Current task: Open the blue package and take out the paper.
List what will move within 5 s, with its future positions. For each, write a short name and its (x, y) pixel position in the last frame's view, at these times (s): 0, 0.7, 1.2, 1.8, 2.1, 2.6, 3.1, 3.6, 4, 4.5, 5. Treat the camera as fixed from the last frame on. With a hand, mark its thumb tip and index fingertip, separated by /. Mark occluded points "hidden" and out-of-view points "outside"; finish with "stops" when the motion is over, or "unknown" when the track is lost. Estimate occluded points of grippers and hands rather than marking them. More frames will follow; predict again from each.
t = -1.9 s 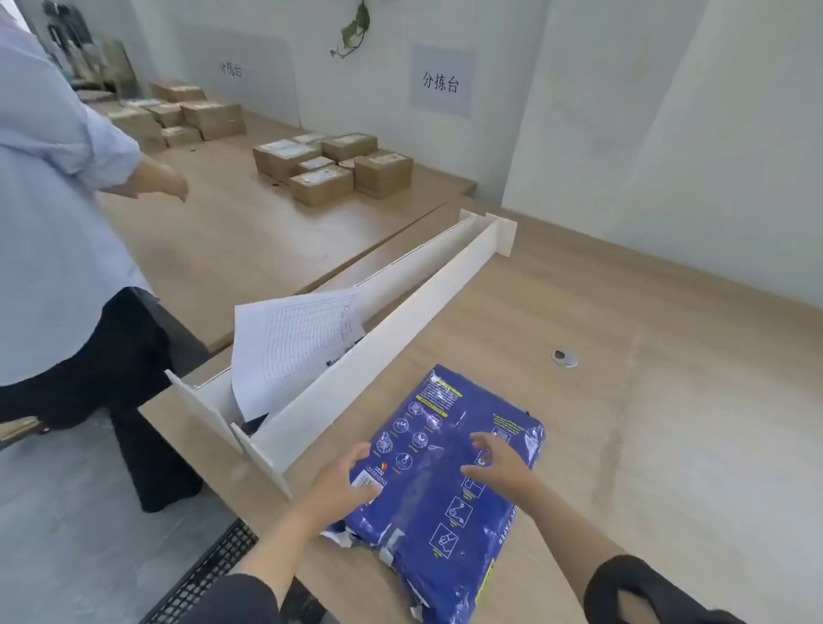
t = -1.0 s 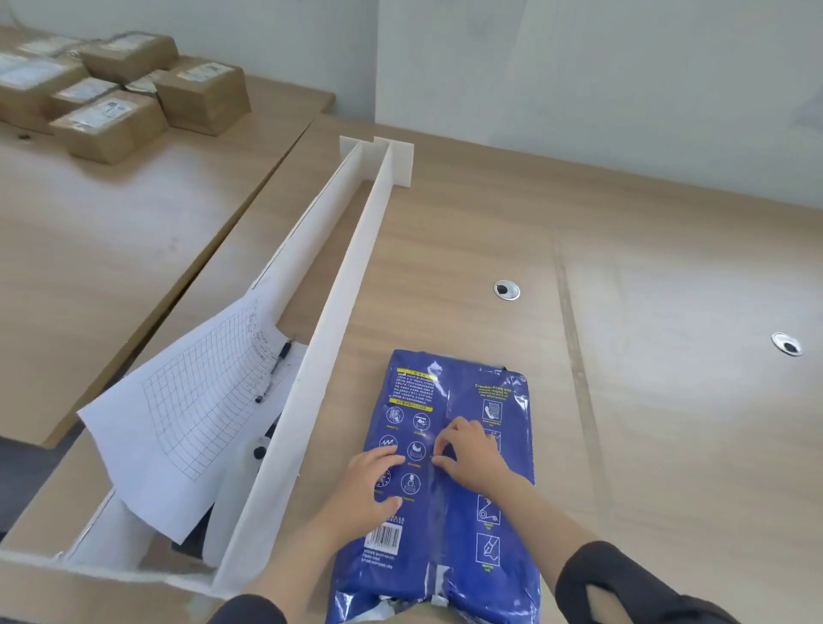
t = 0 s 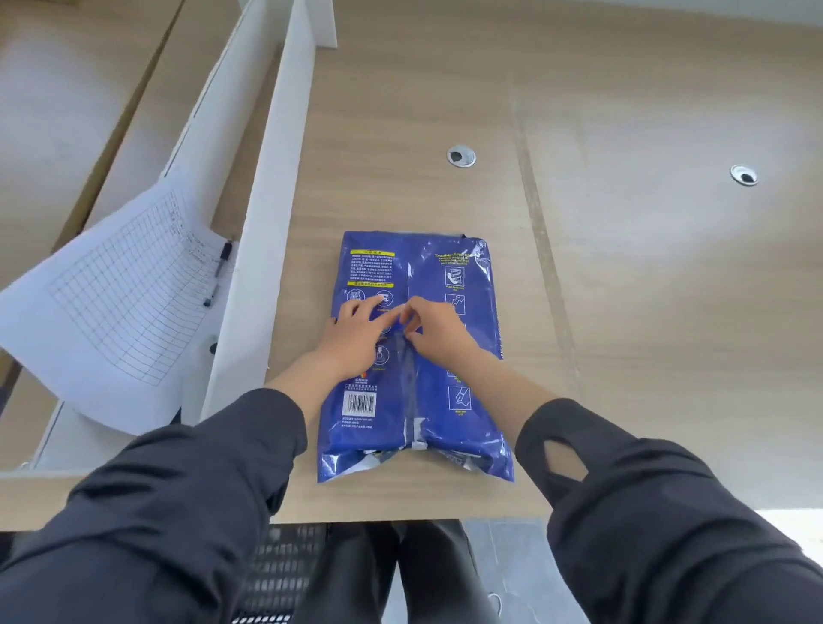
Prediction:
blue paper package: (414, 354) (418, 363) (423, 375) (418, 374) (412, 379) (413, 384) (428, 383) (435, 370) (444, 364) (445, 349) (446, 349)
stack of white paper: hidden hidden hidden hidden hidden hidden (453, 409) (453, 409) (453, 409) (453, 409) (456, 375)
strip of clear tape: (410, 386) (419, 475) (439, 516) (461, 561) hidden hidden hidden hidden hidden hidden hidden
left hand: (361, 339)/(396, 303) (413, 345)/(405, 317) (410, 358)/(393, 300) (404, 367)/(394, 316) (402, 370)/(394, 319) (382, 382)/(391, 347) (431, 400)/(401, 341) (393, 392)/(418, 366) (347, 358)/(358, 336) (380, 427)/(396, 376) (388, 438)/(399, 373)
right hand: (417, 330)/(408, 322) (442, 537)/(425, 540) (421, 510)/(404, 474) (512, 580)/(517, 580) (485, 473)/(483, 472) (398, 440)/(393, 393) (437, 387)/(463, 391) (475, 382)/(470, 372) (510, 423)/(493, 387) (457, 422)/(433, 383) (453, 433)/(427, 382)

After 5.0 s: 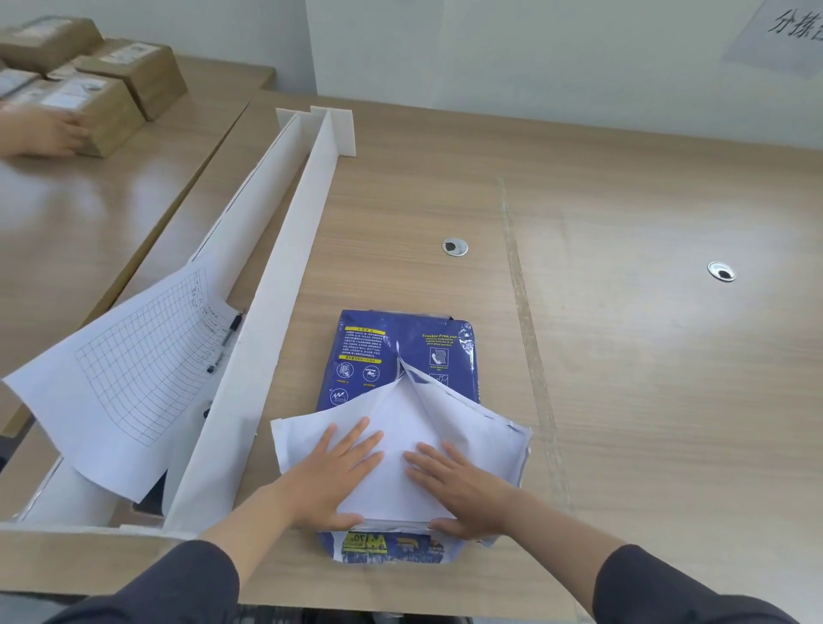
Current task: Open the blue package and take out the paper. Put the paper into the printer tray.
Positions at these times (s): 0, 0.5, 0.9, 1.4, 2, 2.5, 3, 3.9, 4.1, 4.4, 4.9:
blue paper package: (401, 428) (401, 430) (400, 428) (389, 430) (403, 497) (403, 497) (403, 497) (403, 497) (403, 497) hidden hidden
stack of white paper: (396, 454) (395, 456) (393, 448) (377, 426) (399, 398) (423, 306) (407, 242) outside outside outside outside
left hand: (361, 515)/(379, 447) (344, 541)/(355, 482) (363, 501)/(378, 458) (349, 385)/(364, 402) (285, 368)/(291, 418) (335, 322)/(357, 319) (325, 207)/(305, 122) (545, 303)/(571, 257) (712, 336)/(753, 295) outside outside
right hand: (427, 515)/(406, 458) (447, 546)/(428, 501) (440, 548)/(428, 505) (445, 465)/(405, 454) (457, 316)/(412, 320) (491, 238)/(423, 244) (471, 385)/(441, 323) (741, 341)/(744, 310) outside outside outside

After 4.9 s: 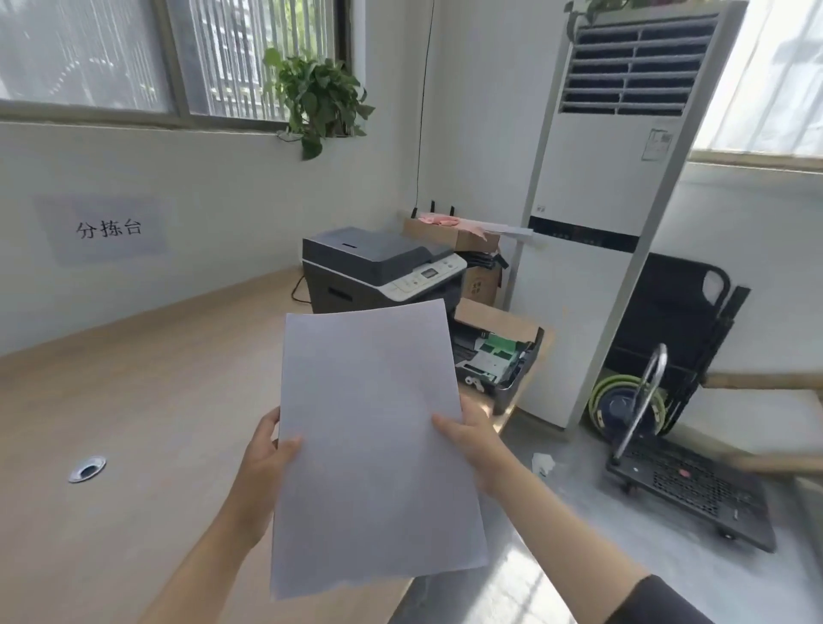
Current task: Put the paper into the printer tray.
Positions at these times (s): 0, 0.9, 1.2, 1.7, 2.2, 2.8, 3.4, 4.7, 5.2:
stack of white paper: (373, 444) (397, 321) (385, 328) (380, 340) (371, 342) (368, 346) (363, 319) (487, 316) (485, 343)
left hand: (299, 438)/(305, 410) (366, 341)/(364, 328) (364, 351)/(352, 341) (352, 364)/(349, 347) (345, 363)/(331, 348) (345, 373)/(331, 355) (323, 335)/(327, 320) (463, 328)/(459, 328) (460, 348)/(451, 353)
right hand: (433, 421)/(427, 398) (421, 314)/(411, 305) (405, 322)/(402, 318) (399, 332)/(396, 326) (393, 331)/(381, 320) (394, 342)/(384, 333) (379, 293)/(371, 289) (488, 295)/(487, 290) (491, 324)/(482, 329)

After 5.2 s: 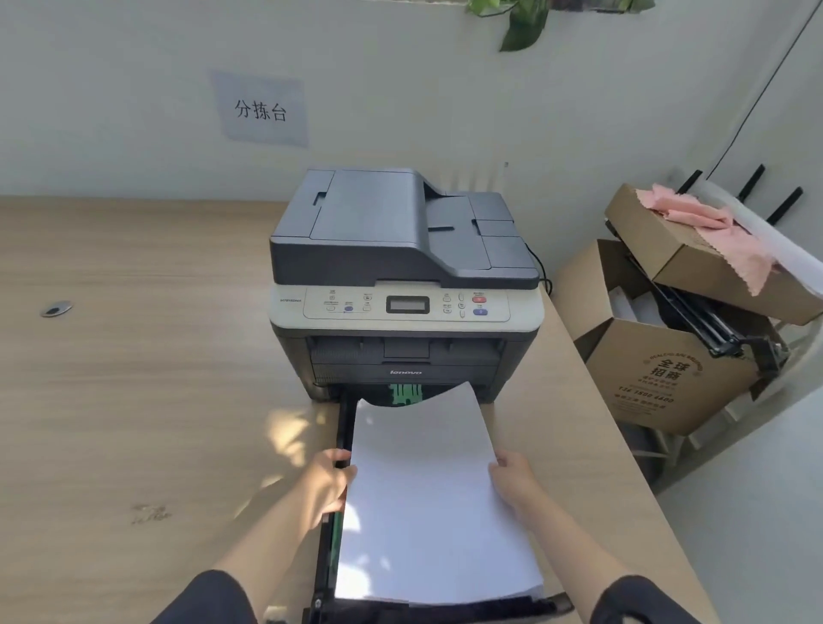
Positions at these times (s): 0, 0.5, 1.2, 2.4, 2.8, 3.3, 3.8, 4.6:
stack of white paper: (427, 495) (420, 491) (413, 476) (407, 475) (408, 474) stops
left hand: (353, 467)/(351, 459) (348, 469)/(347, 455) (350, 454)/(347, 437) (349, 461)/(350, 455) (329, 482)/(342, 482) (341, 507)/(336, 475) (326, 524)/(332, 522) (342, 516)/(337, 502)
right hand: (493, 473)/(472, 464) (484, 463)/(466, 453) (478, 454)/(460, 435) (479, 474)/(467, 453) (485, 477)/(471, 461) (498, 503)/(486, 465) (503, 510)/(499, 502) (487, 506)/(494, 501)

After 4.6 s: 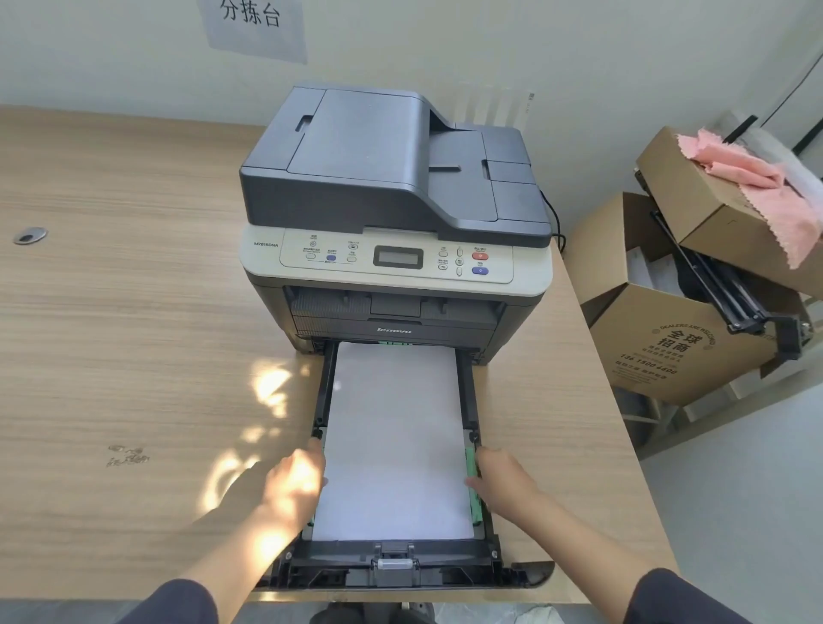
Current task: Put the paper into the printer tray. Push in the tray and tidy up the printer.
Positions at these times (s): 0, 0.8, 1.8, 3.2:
stack of white paper: (395, 439) (395, 439) (392, 362) hidden
black printer paper tray: (396, 463) (393, 462) (392, 393) (393, 358)
left hand: (318, 472)/(315, 457) (379, 607)/(390, 547) (354, 433)/(339, 376) (321, 349)/(275, 321)
right hand: (468, 472)/(476, 467) (409, 594)/(400, 561) (414, 445)/(414, 393) (458, 356)/(504, 335)

